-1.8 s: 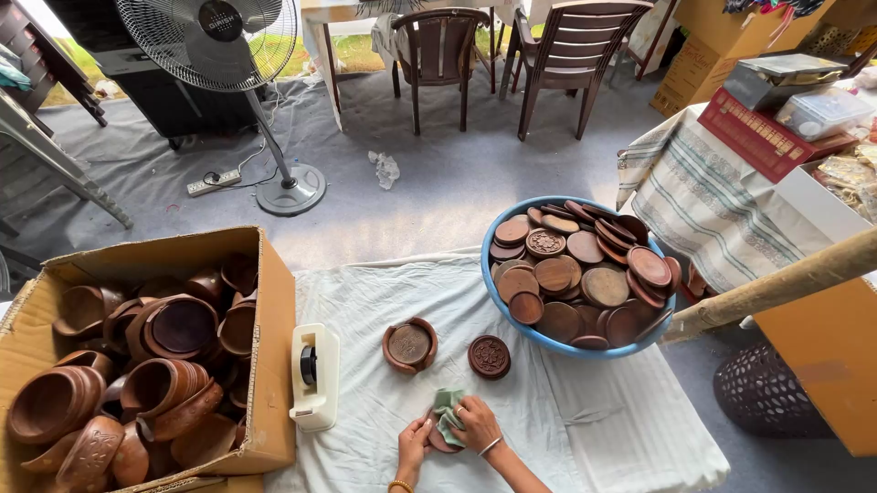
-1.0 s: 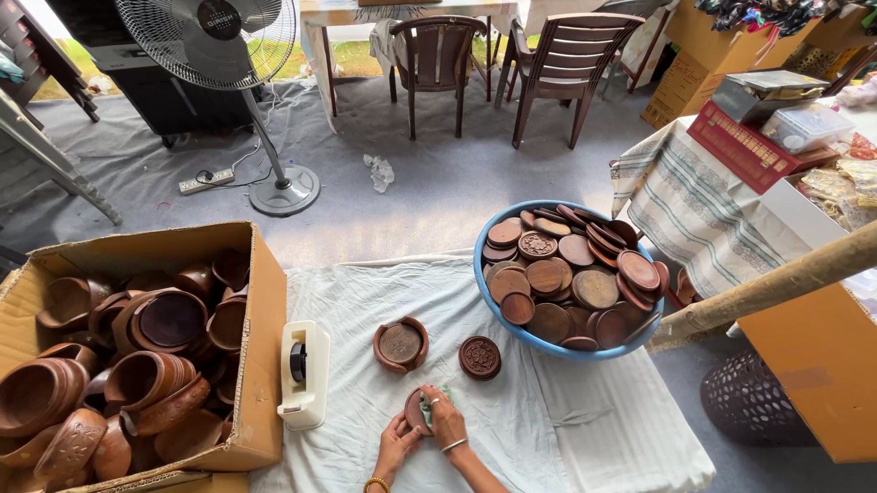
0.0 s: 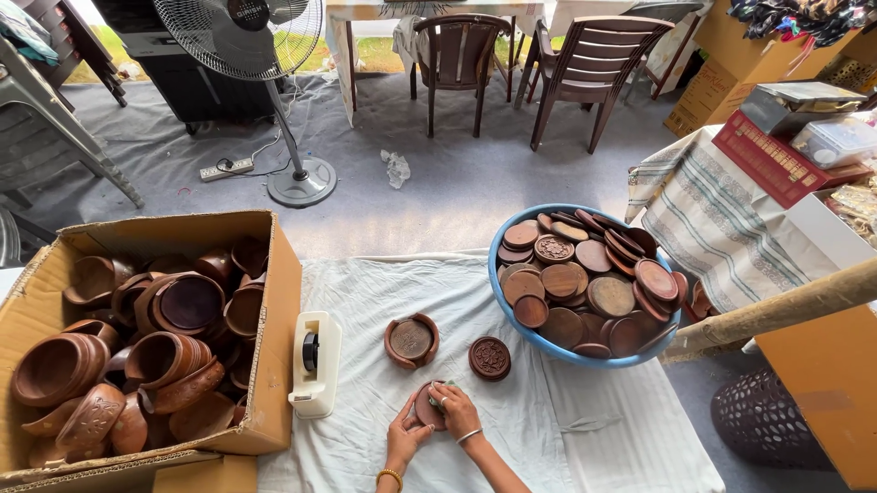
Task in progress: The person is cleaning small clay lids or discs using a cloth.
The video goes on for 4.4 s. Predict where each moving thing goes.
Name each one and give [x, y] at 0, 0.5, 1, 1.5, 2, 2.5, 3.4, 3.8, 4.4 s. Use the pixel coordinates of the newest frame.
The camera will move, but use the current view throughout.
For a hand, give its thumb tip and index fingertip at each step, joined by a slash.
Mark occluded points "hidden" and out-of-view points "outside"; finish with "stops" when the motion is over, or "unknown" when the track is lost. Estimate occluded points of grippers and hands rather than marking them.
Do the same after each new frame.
light green cloth: [438, 397] [437, 408] [422, 409] [420, 397] [438, 384] [440, 397] [425, 393] [445, 394] [436, 398]
left hand: [432, 428]/[416, 389] [430, 426]/[412, 391] [429, 422]/[417, 403] [425, 415]/[419, 404] stops
right hand: [442, 404]/[429, 385] [442, 418]/[427, 406] [429, 413]/[414, 401] [426, 395]/[415, 383] [443, 388]/[435, 372] [447, 402]/[434, 383] [432, 395]/[417, 375] [453, 398]/[435, 380] [444, 411]/[425, 394]

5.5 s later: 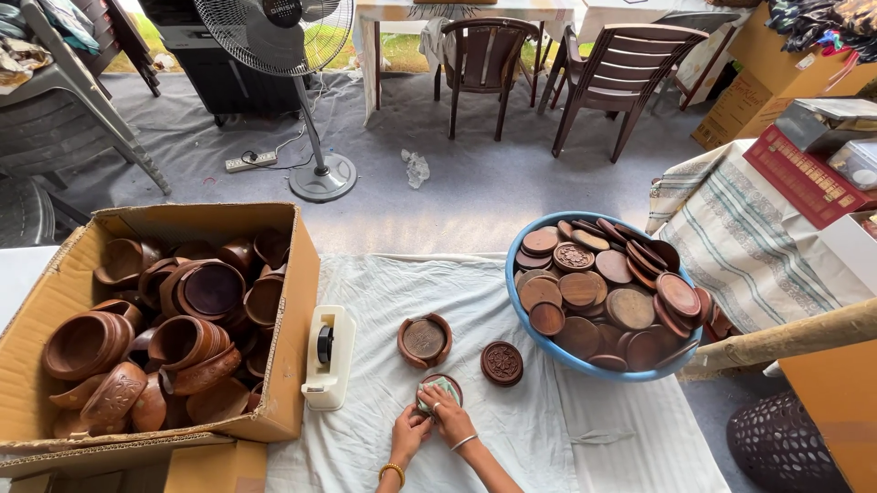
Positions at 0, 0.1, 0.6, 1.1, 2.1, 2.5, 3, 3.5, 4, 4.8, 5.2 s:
round brown clay disc: [441, 393] [440, 393] [446, 402] [443, 402] [435, 416] [423, 420] [417, 414] [414, 426] [431, 412] [429, 424] [415, 424]
light green cloth: [432, 398] [438, 402] [427, 391] [424, 392] [439, 398] [427, 402] [430, 400] [412, 408] [411, 404] [427, 407] [420, 407]
left hand: [433, 415]/[427, 400] [434, 416]/[428, 403] [432, 421]/[423, 401] [430, 419]/[421, 400] [437, 425]/[429, 412] [436, 429]/[430, 411] [430, 431]/[429, 419] [429, 432]/[427, 423] [433, 438]/[428, 426] [430, 428]/[431, 423] [427, 430]/[426, 423]
right hand: [433, 414]/[419, 391] [441, 419]/[423, 400] [428, 423]/[408, 399] [425, 421]/[405, 400] [444, 404]/[433, 376] [432, 404]/[419, 390] [434, 405]/[428, 382] [413, 430]/[398, 409] [415, 445]/[392, 418] [429, 409]/[418, 395] [423, 410]/[418, 381]

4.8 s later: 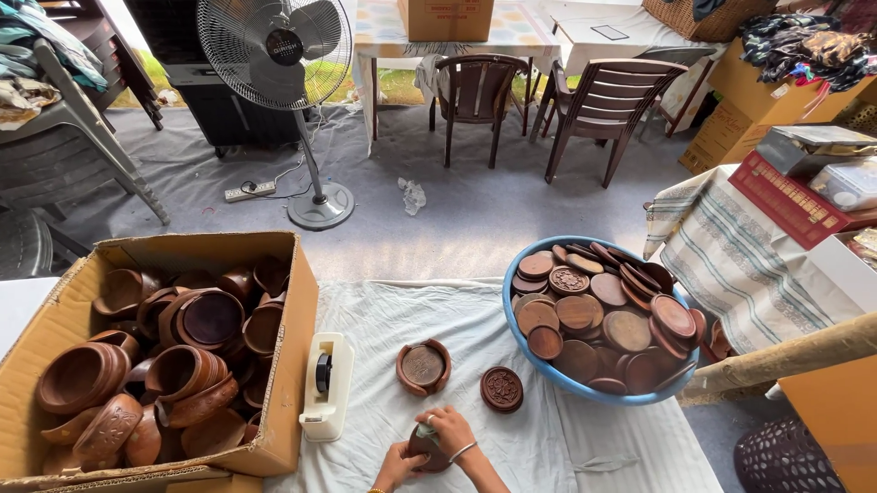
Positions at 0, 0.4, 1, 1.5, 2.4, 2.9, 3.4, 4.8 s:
round brown clay disc: [429, 448] [415, 448] [430, 431] [421, 441] [422, 441] [428, 429] stops
light green cloth: [428, 430] [420, 430] [405, 433] [430, 424] [433, 428] [411, 422] [430, 406] [438, 416]
left hand: [431, 452]/[432, 447] [427, 454]/[427, 447] [421, 452]/[419, 439] [432, 453]/[428, 447] [432, 454]/[428, 444] [429, 442]/[423, 428] [433, 440]/[427, 423] [438, 441]/[430, 427]
right hand: [430, 432]/[418, 418] [423, 434]/[418, 404] [412, 466]/[389, 436] [436, 427]/[431, 405] [440, 431]/[432, 408] [421, 453]/[401, 432] [435, 422]/[422, 397] [446, 422]/[438, 396]

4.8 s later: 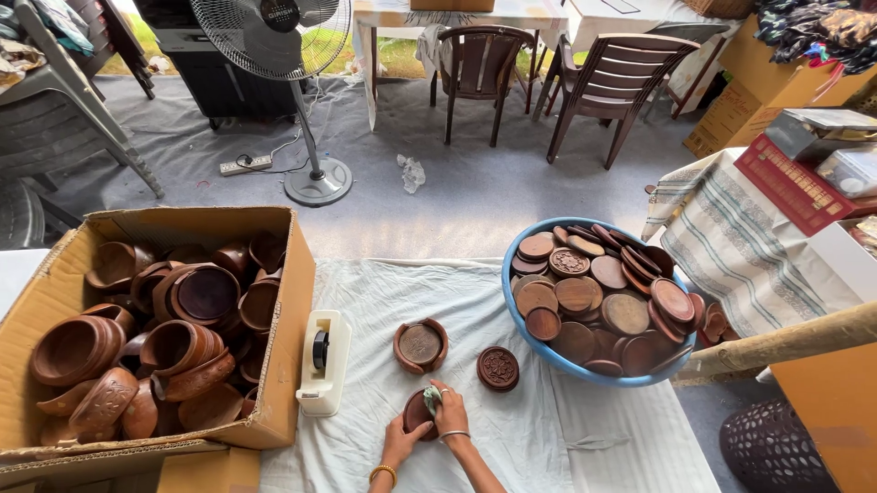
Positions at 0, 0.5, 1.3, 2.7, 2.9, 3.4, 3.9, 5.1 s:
light green cloth: [433, 397] [413, 398] [413, 401] [408, 399] [418, 396] [437, 406] [415, 400] [408, 400]
left hand: [432, 422]/[425, 408] [421, 422]/[418, 416] [425, 428]/[421, 425] [423, 429]/[421, 426] [426, 431]/[422, 428] [425, 422]/[426, 422] [423, 428]/[424, 423] [418, 425]/[416, 421]
right hand: [440, 403]/[433, 378] [415, 413]/[402, 395] [414, 425]/[398, 407] [410, 432]/[393, 403] [420, 411]/[407, 388] [443, 406]/[430, 387] [414, 424]/[404, 391] [406, 422]/[391, 403]

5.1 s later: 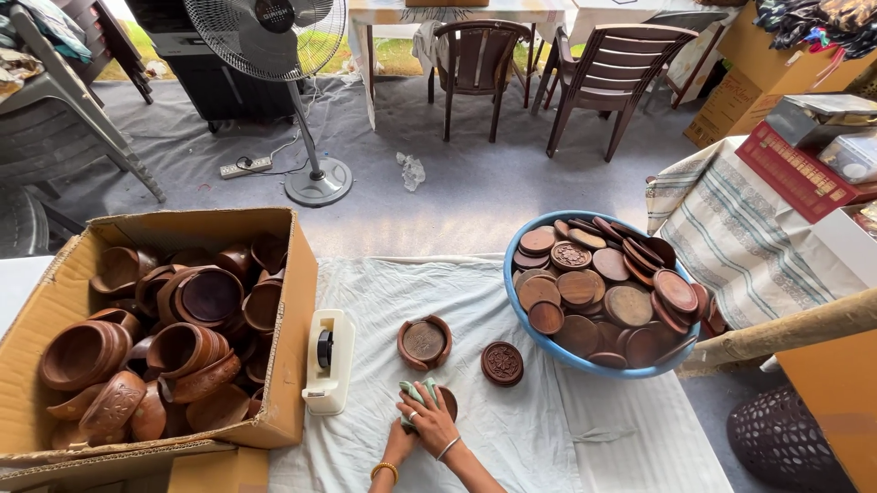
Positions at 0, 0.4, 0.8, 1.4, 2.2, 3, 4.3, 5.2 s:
round brown clay disc: [440, 407] [431, 412] [424, 416] [424, 411] [433, 414] [432, 408] stops
light green cloth: [414, 398] [439, 397] [426, 392] [434, 383] [444, 398] [430, 408] [424, 407] [437, 392]
left hand: [424, 423]/[423, 419] [435, 424]/[433, 420] [435, 425]/[432, 420] [434, 423]/[432, 416] [427, 404]/[432, 400] [418, 398]/[431, 398] [416, 406]/[429, 399] [437, 424]/[428, 404]
right hand: [413, 420]/[397, 402] [444, 404]/[436, 379] [428, 404]/[419, 389] [438, 395]/[428, 373] [450, 410]/[445, 385] [434, 411]/[425, 399] [428, 415]/[419, 398] [442, 397]/[435, 381]

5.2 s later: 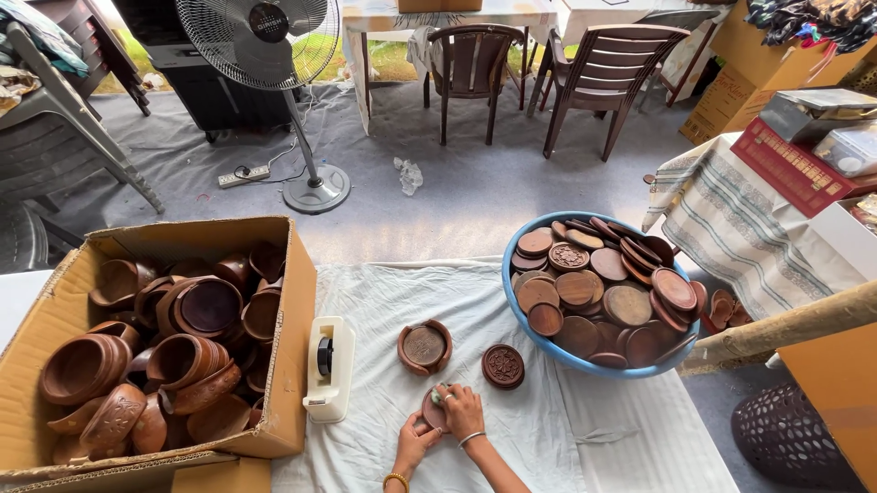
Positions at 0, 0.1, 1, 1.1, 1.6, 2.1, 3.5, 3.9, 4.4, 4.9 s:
light green cloth: [440, 396] [446, 393] [430, 405] [426, 410] [430, 411] [434, 405] [451, 415] [443, 415] [449, 419] [460, 413]
right hand: [444, 401]/[437, 385] [450, 397]/[445, 380] [435, 406]/[426, 393] [433, 415]/[422, 403] [436, 416]/[424, 404] [440, 412]/[429, 401] [462, 419]/[445, 409] [453, 425]/[437, 413] [456, 432]/[442, 417] [469, 421]/[457, 405]

